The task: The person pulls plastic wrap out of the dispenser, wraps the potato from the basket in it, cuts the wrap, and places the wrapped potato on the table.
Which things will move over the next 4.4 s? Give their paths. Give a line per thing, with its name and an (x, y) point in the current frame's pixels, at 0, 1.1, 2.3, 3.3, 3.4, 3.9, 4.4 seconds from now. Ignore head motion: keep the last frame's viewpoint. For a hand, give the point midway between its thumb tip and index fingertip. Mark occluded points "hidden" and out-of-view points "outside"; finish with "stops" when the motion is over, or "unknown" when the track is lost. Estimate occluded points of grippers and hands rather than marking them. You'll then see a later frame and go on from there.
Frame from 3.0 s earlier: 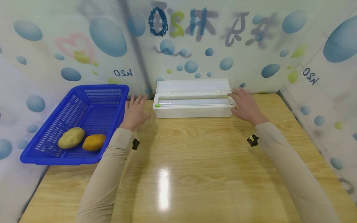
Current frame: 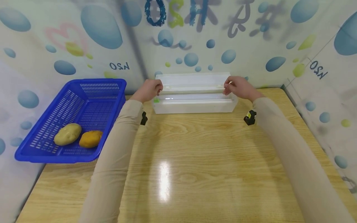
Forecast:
clear plastic wrap sheet: (193, 94) (193, 88) (193, 79) (193, 69) (193, 69) (193, 66) (193, 62)
left hand: (158, 89) (155, 80) (150, 59) (142, 39) (141, 38) (137, 30) (133, 19)
right hand: (222, 87) (223, 77) (233, 60) (242, 38) (242, 36) (248, 31) (255, 20)

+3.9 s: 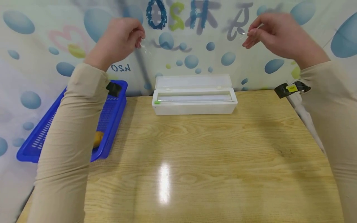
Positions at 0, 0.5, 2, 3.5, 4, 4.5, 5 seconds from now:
clear plastic wrap sheet: (194, 68) (194, 64) (196, 121) (195, 139) stops
left hand: (139, 33) (135, 22) (147, 137) (154, 176) (153, 178) (152, 178) (136, 147)
right hand: (247, 33) (254, 23) (243, 129) (227, 170) (229, 174) (227, 171) (226, 165)

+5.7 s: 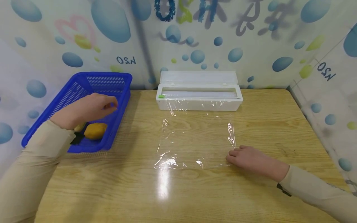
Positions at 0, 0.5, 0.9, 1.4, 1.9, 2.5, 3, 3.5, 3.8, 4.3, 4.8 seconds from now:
orange-brown potato: (95, 131) (95, 131) (95, 131) (95, 130) (96, 121) (98, 110) (114, 103) (141, 111) (158, 119) (181, 129) (196, 133)
left hand: (113, 110) (100, 113) (96, 124) (99, 130) unknown

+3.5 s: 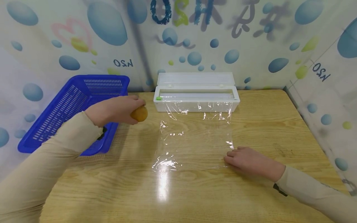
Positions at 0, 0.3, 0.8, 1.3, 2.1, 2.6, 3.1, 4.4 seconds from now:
orange-brown potato: (138, 114) (155, 121) (178, 131) (193, 135) (201, 139) (201, 135) (198, 134) (198, 134)
left hand: (138, 115) (152, 122) (176, 133) (191, 136) (202, 141) (203, 137) (192, 132) (163, 164)
right hand: (227, 164) (227, 164) (226, 165) (225, 165) (226, 165) (226, 164) (226, 163) (230, 149)

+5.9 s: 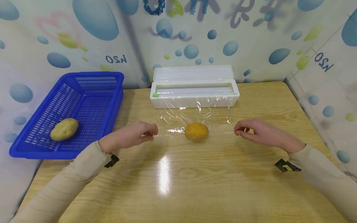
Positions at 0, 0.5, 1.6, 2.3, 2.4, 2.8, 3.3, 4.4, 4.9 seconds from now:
left hand: (151, 138) (152, 131) (154, 123) (155, 124) (155, 125) (154, 126) (157, 125) (162, 132) (169, 128)
right hand: (233, 135) (232, 128) (228, 121) (227, 122) (226, 123) (225, 124) (223, 124) (223, 128) (218, 130)

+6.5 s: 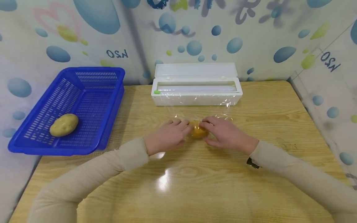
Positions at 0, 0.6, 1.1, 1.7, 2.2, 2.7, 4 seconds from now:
orange-brown potato: (198, 129) (199, 125) (197, 121) (198, 117) (197, 113) stops
clear plastic wrap sheet: (197, 116) (198, 113) (197, 111) stops
left hand: (184, 134) (192, 125) (191, 121) (191, 116) (187, 111) (186, 114) (155, 94)
right hand: (199, 132) (198, 127) (198, 123) (199, 117) (202, 111) (205, 109) (205, 104)

